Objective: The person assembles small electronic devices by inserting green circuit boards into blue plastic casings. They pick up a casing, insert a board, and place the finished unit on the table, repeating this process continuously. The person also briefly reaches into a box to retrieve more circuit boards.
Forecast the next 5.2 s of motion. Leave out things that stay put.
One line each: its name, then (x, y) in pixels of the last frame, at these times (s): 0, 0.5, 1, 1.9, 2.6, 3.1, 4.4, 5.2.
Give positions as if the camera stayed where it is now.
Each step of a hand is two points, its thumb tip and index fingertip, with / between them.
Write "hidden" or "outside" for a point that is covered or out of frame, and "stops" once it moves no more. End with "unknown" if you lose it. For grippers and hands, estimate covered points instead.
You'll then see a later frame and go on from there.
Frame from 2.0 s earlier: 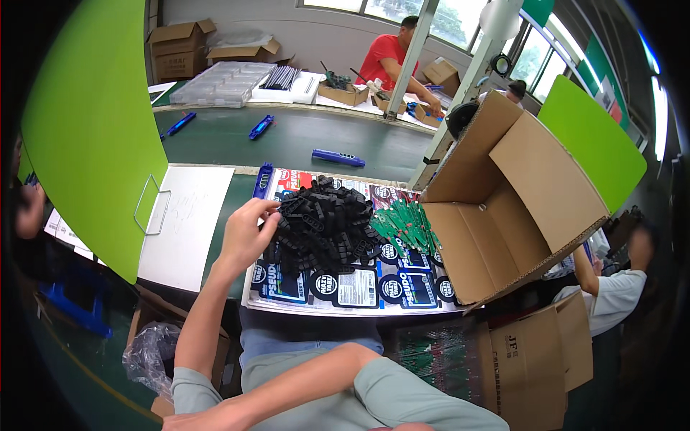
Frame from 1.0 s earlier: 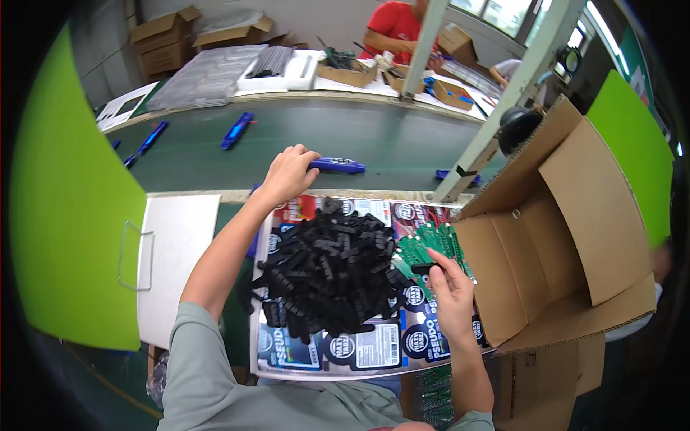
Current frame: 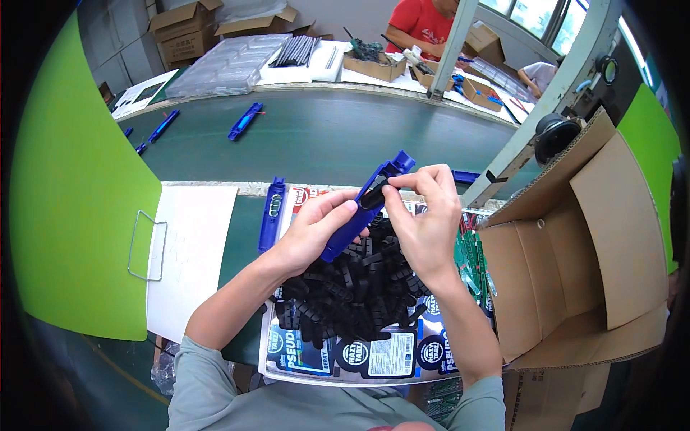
blue plastic casing: (364, 207) (370, 202) (355, 228) (285, 237) (284, 233) (289, 236) (300, 238) (289, 196)
black button strip: (373, 195) (374, 204) (354, 219) (292, 224) (285, 216) (293, 218) hidden hidden
green circuit board with red wire: hidden hidden hidden (500, 231) (320, 224) (284, 248) (295, 235) (292, 191)
left hand: (354, 202)/(369, 195) (354, 217)/(354, 205) (338, 226)/(344, 215) (287, 235)/(295, 233) (279, 243)/(287, 210) (274, 237)/(289, 213) (294, 253)/(293, 219) (281, 195)/(282, 170)
right hand: (392, 191)/(399, 187) (388, 200)/(421, 167) (393, 232)/(413, 198) (500, 234)/(501, 223) (334, 201)/(340, 177) (299, 232)/(297, 212) (302, 229)/(310, 203) (414, 265)/(414, 247)

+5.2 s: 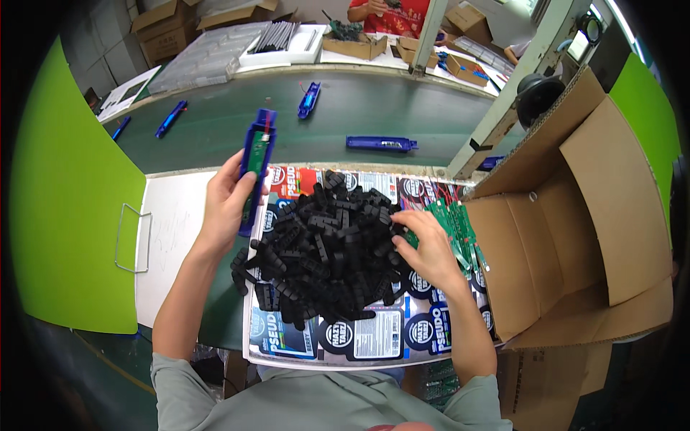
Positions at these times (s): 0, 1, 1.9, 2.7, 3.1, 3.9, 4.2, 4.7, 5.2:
blue plastic casing: (257, 170) (347, 117) (411, 143) (352, 128) stops
blue plastic casing: (381, 143) (381, 143) (381, 143) (347, 120) (391, 163) (387, 240) (360, 270) (250, 251) (224, 234)
black button strip: hidden (418, 225) (418, 224) (424, 214) (431, 206) (388, 223) (353, 209) (279, 183) (274, 192)
green circuit board with red wire: (257, 164) (349, 114) (413, 136) (355, 126) stops
left hand: (254, 173)/(255, 149) (344, 116)/(348, 109) (408, 136)/(404, 123) (327, 141)/(322, 123) (359, 189)/(369, 156) (360, 230)/(366, 210) (341, 229)/(346, 206) (275, 200)/(280, 184) (270, 207)/(278, 196)
right hand: (398, 240)/(397, 220) (421, 234)/(423, 216) (418, 233)/(420, 215) (431, 219)/(435, 208) (439, 210)/(443, 199) (401, 209)/(429, 174) (457, 207)/(463, 191) (432, 227)/(436, 218) (466, 202)/(465, 178)

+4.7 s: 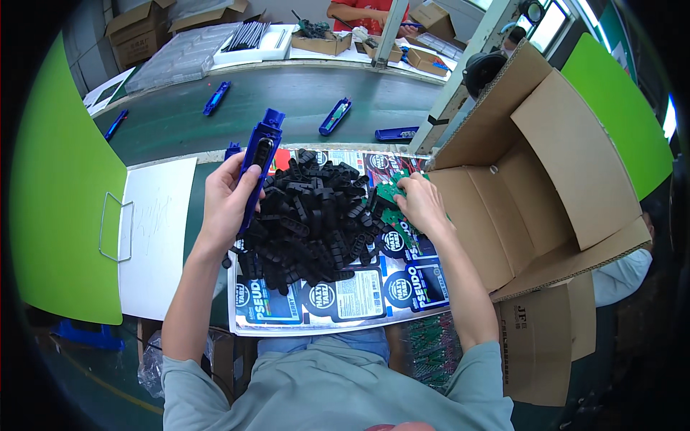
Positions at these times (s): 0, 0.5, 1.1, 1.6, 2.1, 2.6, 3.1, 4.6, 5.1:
blue plastic casing: (257, 167) (230, 178) (224, 180) (224, 175) (232, 178) (243, 178) (255, 176) (216, 179) (301, 102)
black button strip: (262, 154) (257, 165) (253, 167) (253, 166) (256, 166) hidden hidden hidden hidden
black button strip: hidden hidden hidden hidden hidden hidden hidden (373, 181) (363, 195)
green circuit board with red wire: hidden (426, 161) (287, 170) (262, 189) (261, 194) (271, 180) (275, 181) (212, 173) (301, 97)
left hand: (259, 168)/(263, 156) (253, 178)/(259, 170) (235, 175)/(254, 165) (236, 177)/(254, 165) (239, 179)/(259, 168) (256, 187)/(263, 171) (265, 198)/(267, 178) (216, 172)/(223, 172) (303, 101)/(302, 91)
right hand: (400, 198)/(403, 190) (428, 166)/(425, 145) (295, 140)/(299, 118) (263, 167)/(263, 147) (264, 172)/(260, 154) (267, 169)/(276, 133) (267, 174)/(275, 161) (372, 189)/(371, 174) (357, 198)/(358, 186)

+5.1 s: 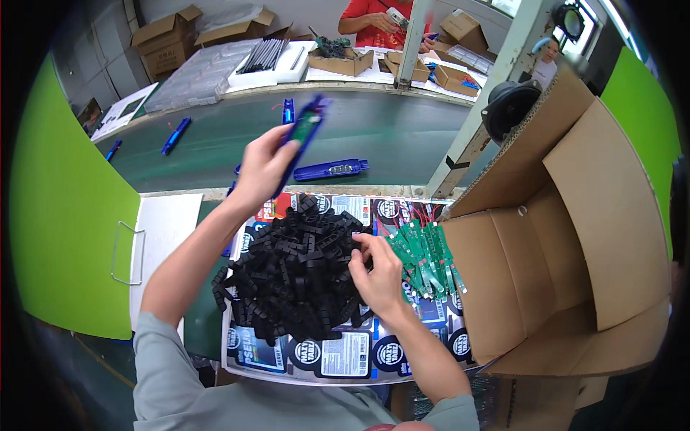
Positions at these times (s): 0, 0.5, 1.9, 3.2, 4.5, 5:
blue plastic casing: (298, 142) (412, 151) (344, 147) stops
blue plastic casing: (330, 169) (330, 169) (302, 163) (191, 233) (203, 241) (211, 240)
black button strip: (362, 250) (361, 265) (379, 248) (332, 227) (245, 225) (245, 225)
green circuit board with red wire: (302, 134) (416, 147) (344, 146) stops
left hand: (298, 143)/(299, 130) (406, 148)/(406, 143) (304, 162)/(302, 157) (250, 239)/(250, 212) (242, 238)/(244, 214) (243, 236)/(246, 215)
right hand: (356, 253)/(357, 239) (354, 266)/(356, 250) (373, 250)/(378, 236) (347, 227)/(344, 210) (411, 216)/(417, 206) (417, 237)/(423, 222)

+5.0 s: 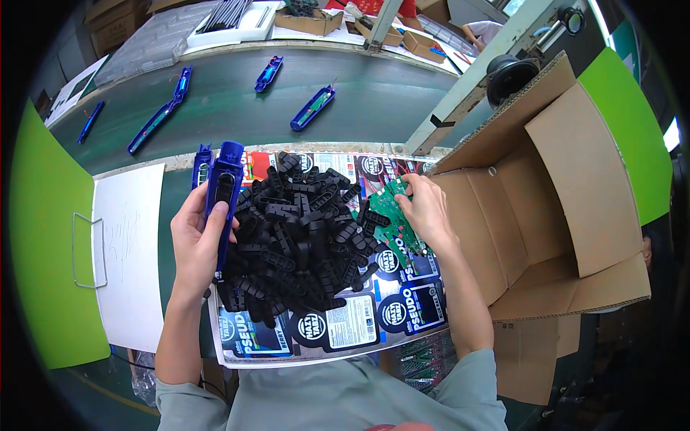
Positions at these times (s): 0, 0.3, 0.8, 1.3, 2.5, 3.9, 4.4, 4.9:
blue plastic casing: (222, 203) (195, 205) (148, 231) (140, 231) (174, 219) (402, 109) (397, 126) (397, 110)
black button strip: hidden hidden hidden hidden hidden (365, 218) (357, 211) (352, 227)
green circuit board with red wire: (405, 198) (426, 163) (188, 234) (161, 243) (177, 213) (404, 104) (399, 121) (400, 109)
left hand: (224, 203)/(223, 179) (226, 203)/(230, 186) (217, 195)/(236, 175) (217, 197)/(238, 173) (249, 214)/(251, 181) (354, 123)/(358, 103) (356, 136)/(362, 122) (370, 122)/(373, 115)
right hand: (401, 194)/(406, 179) (430, 165)/(432, 144) (278, 198)/(284, 160) (249, 211)/(248, 180) (250, 194)/(262, 162) (358, 223)/(369, 208) (359, 219)/(359, 204) (346, 232)/(347, 217)

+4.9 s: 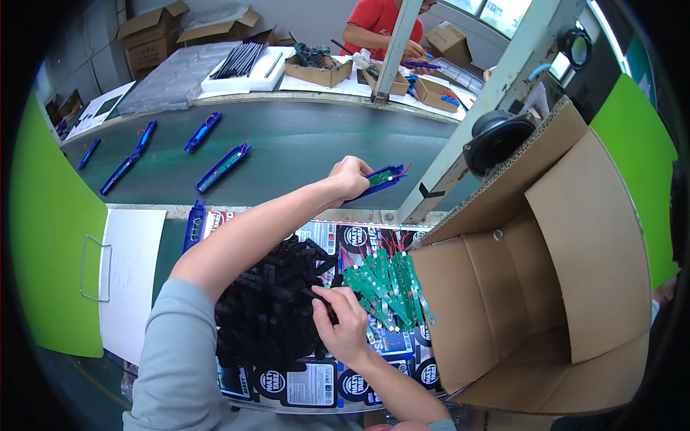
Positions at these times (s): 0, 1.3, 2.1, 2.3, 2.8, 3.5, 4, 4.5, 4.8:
blue plastic casing: (374, 182) (402, 170) (344, 184) stops
blue plastic casing: (194, 227) (194, 227) (195, 239) (183, 232) (226, 215) (260, 224) (266, 232) (253, 236) (265, 241)
black button strip: (322, 298) hidden (340, 284) (337, 285) (342, 286) (353, 284) (300, 239) (264, 234) (276, 249)
green circuit board with red wire: (378, 180) (408, 164) (346, 182) stops
left hand: (363, 185)/(368, 177) (397, 172)/(394, 169) (199, 233)/(197, 214) (186, 224)/(186, 209) (237, 208)/(242, 187) (259, 242)/(265, 201) (258, 248)/(269, 219) (264, 245)/(268, 231) (259, 252)/(259, 235)
right hand: (316, 302)/(317, 289) (318, 308)/(318, 292) (347, 290)/(349, 278) (346, 290)/(349, 278) (353, 289)/(353, 277) (360, 288)/(368, 275) (316, 240)/(321, 228) (280, 231)/(287, 213) (289, 235)/(305, 206)

